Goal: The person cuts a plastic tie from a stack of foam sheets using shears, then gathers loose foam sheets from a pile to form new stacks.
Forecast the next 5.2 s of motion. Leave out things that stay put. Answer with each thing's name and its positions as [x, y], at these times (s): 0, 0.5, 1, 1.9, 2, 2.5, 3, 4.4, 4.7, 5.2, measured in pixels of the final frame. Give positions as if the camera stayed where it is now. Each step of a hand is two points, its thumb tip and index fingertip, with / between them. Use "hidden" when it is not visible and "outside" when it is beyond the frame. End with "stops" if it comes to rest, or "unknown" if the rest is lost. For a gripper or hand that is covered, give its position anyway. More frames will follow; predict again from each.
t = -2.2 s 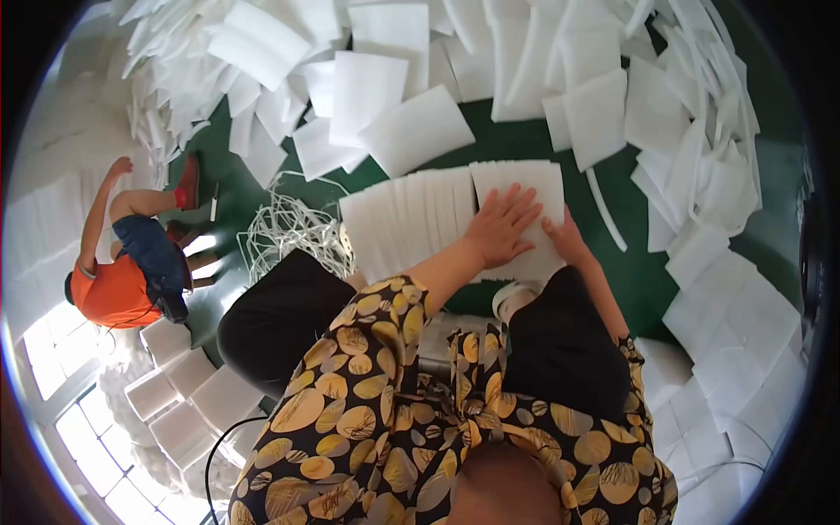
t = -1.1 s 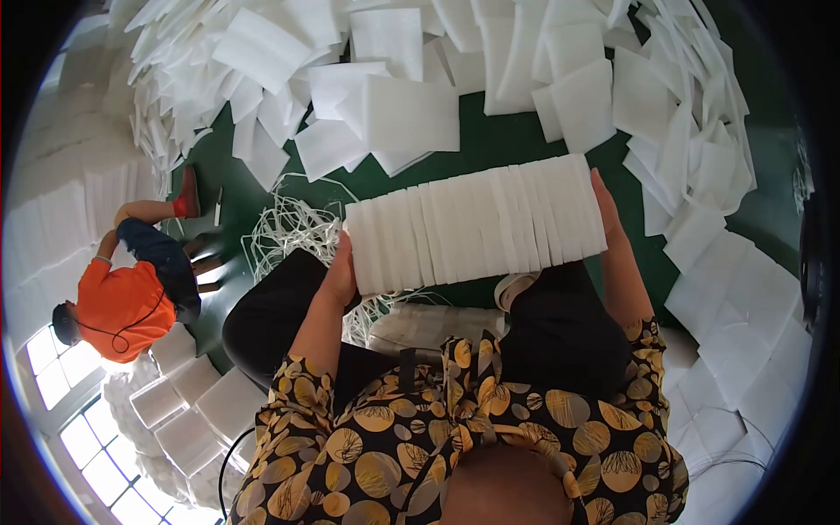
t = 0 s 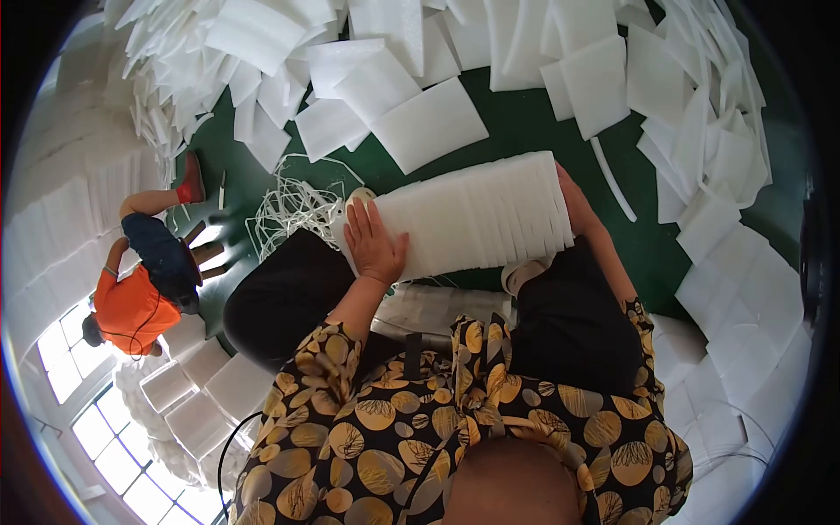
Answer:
long stack of white foam sheets: [462, 218] [466, 217] [453, 219] [454, 216] [459, 215] [479, 196] [468, 199] [449, 212] [447, 214] [438, 213]
left hand: [397, 233]/[362, 204] [484, 242]/[463, 190] [536, 253]/[540, 199] [337, 222]/[352, 229] [341, 218]/[364, 223] [369, 217]/[386, 214] [385, 204]/[385, 207] [381, 210]/[374, 218] [387, 222]/[367, 224] [350, 181]/[356, 175]
right hand: [547, 185]/[534, 162] [544, 185]/[539, 160] [539, 189]/[529, 165] [550, 178]/[549, 160] [555, 179]/[549, 159] [589, 177]/[578, 168] [551, 177]/[561, 158] [512, 182]/[556, 179] stops

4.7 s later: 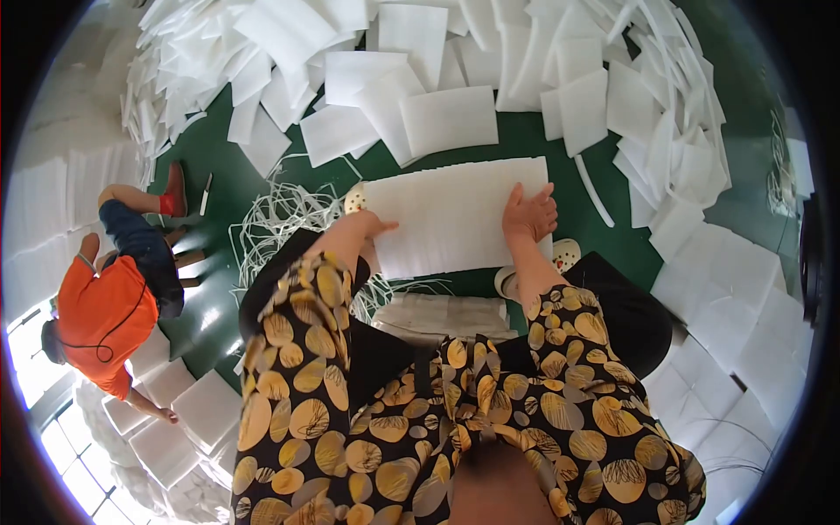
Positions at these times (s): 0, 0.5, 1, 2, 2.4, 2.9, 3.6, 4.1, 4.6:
long stack of white foam sheets: [455, 217] [450, 213] [446, 211] [448, 208] [452, 206] [453, 204] [462, 206] [469, 208] [474, 208]
left hand: [395, 225]/[370, 229] [362, 182]/[366, 178] [369, 188]/[373, 176] [397, 185]/[381, 181] [398, 179]/[406, 164] [413, 181]/[413, 176] [430, 178]/[444, 166] [455, 169]/[443, 170] [461, 167]/[470, 158]

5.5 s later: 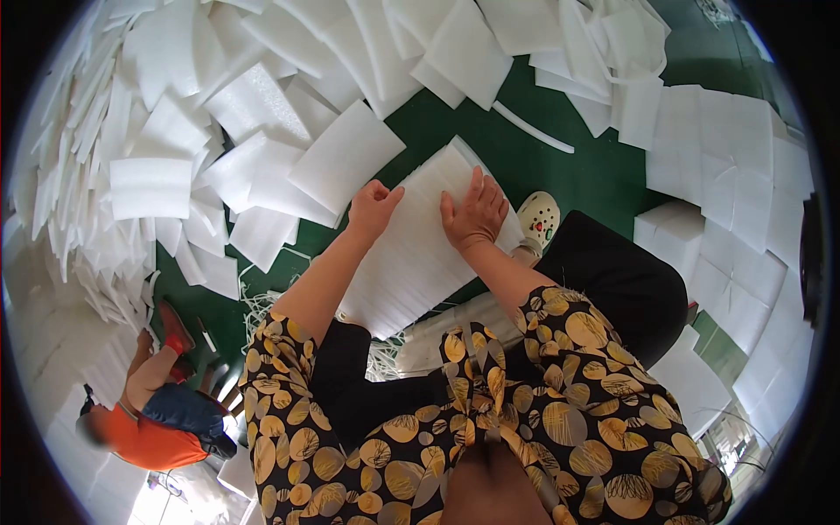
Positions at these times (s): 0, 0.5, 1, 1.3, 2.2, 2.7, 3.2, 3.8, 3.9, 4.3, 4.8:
long stack of white foam sheets: [420, 241] [422, 241] [424, 239] [425, 239] [397, 242] [411, 246] [421, 238] [407, 260] stops
small uneven bunch of white foam sheets: hidden hidden hidden hidden [341, 158] [341, 158] [341, 158] [341, 158] [341, 158] [347, 173] [356, 182]
left hand: [399, 192]/[389, 197] [402, 189]/[409, 175] [425, 167]/[414, 179] [427, 167]/[416, 174] [457, 221]/[468, 196] [411, 271]/[402, 234] [412, 267]/[403, 241] [261, 274]/[265, 269] [288, 267]/[285, 263] [308, 209]/[307, 208] [290, 205]/[294, 198]
right hand: [447, 197]/[479, 168] [446, 198]/[479, 168] [447, 198]/[480, 169] [446, 199]/[479, 169] [472, 185]/[476, 174] [490, 189]/[504, 182] [477, 183]/[496, 177] [375, 216]/[378, 189] [374, 197]/[373, 168] [356, 156]/[335, 129] [362, 172]/[344, 143]

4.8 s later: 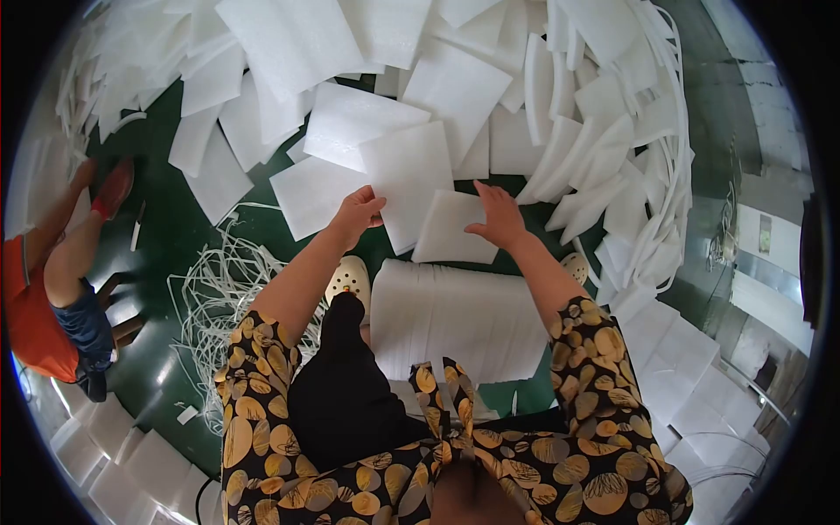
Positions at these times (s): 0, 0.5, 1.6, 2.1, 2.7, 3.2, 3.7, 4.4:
small uneven bunch of white foam sheets: [458, 227] [459, 195] [499, 168] [425, 171] [483, 189] [371, 169] [492, 185] [424, 183]
left hand: [384, 198]/[387, 192] [387, 190]/[393, 180] [348, 168]/[350, 178] [414, 212]/[400, 195] [307, 188]/[311, 201] [364, 193]/[360, 184] [356, 220]/[351, 235] [361, 189]/[347, 193]
right hand: [472, 224]/[478, 189] [488, 192]/[483, 180] [516, 181]/[533, 165] [423, 200]/[449, 169] [513, 196]/[514, 185] [374, 214]/[405, 152] [514, 206]/[502, 190] [432, 205]/[445, 180]

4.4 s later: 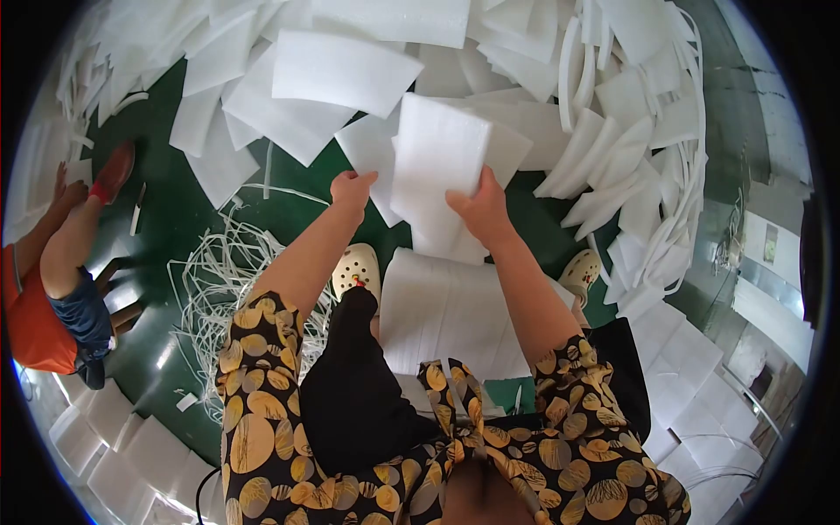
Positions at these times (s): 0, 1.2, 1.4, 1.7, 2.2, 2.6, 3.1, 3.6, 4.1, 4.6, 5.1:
small uneven bunch of white foam sheets: [441, 171] [373, 166] [391, 167] [377, 163] [376, 168] [433, 165] [478, 164] [478, 164] [474, 165] stops
a few white foam sheets: hidden hidden hidden hidden hidden hidden [325, 85] [340, 112] [374, 75] [296, 140] [327, 168]
left hand: [372, 174]/[357, 177] [391, 184]/[341, 148] [397, 199]/[357, 164] [397, 186]/[327, 147] [394, 185]/[326, 146] [443, 192]/[384, 140] [442, 172]/[453, 145] [333, 111]/[343, 101] [355, 65]/[361, 58] [262, 145]/[265, 101] [308, 169]/[286, 130]
right hand: [450, 194]/[463, 169] [489, 183]/[497, 182] [428, 192]/[440, 176] [423, 169]/[434, 145] [502, 174]/[502, 135] [446, 198]/[459, 171] [466, 194]/[528, 155] [463, 195]/[522, 153] stops

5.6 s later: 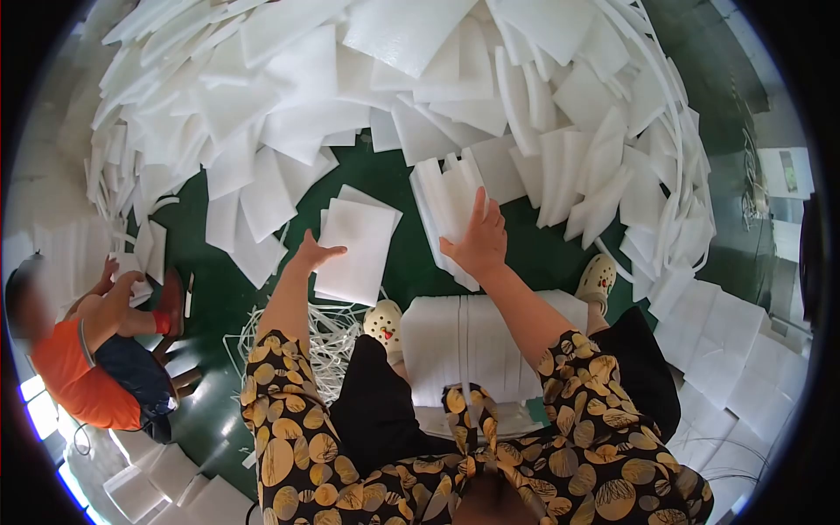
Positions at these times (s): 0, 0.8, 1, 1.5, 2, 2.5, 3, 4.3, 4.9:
small uneven bunch of white foam sheets: [450, 213] [431, 226] [387, 239] [388, 237] [415, 240] [428, 255] [436, 248] [445, 245] [449, 255]
fanned handful of white foam sheets: [577, 181] [577, 181] [577, 181] [577, 181] [577, 181] [577, 181] [602, 169] [628, 203] [648, 253]
left hand: [344, 252]/[310, 232] [414, 233]/[389, 234] [373, 250]/[357, 253] [371, 250]/[369, 250] [391, 300]/[393, 271] [440, 279]/[433, 238] [447, 274]/[438, 229] [448, 263]/[444, 214] [452, 245]/[446, 201]
right hand: [448, 241]/[485, 188] [440, 233]/[473, 186] [400, 245]/[420, 198] [391, 230]/[413, 199] [403, 232]/[414, 201] [429, 224]/[431, 224] [581, 190]/[604, 177] [629, 191]/[654, 179] [672, 277]/[695, 262]

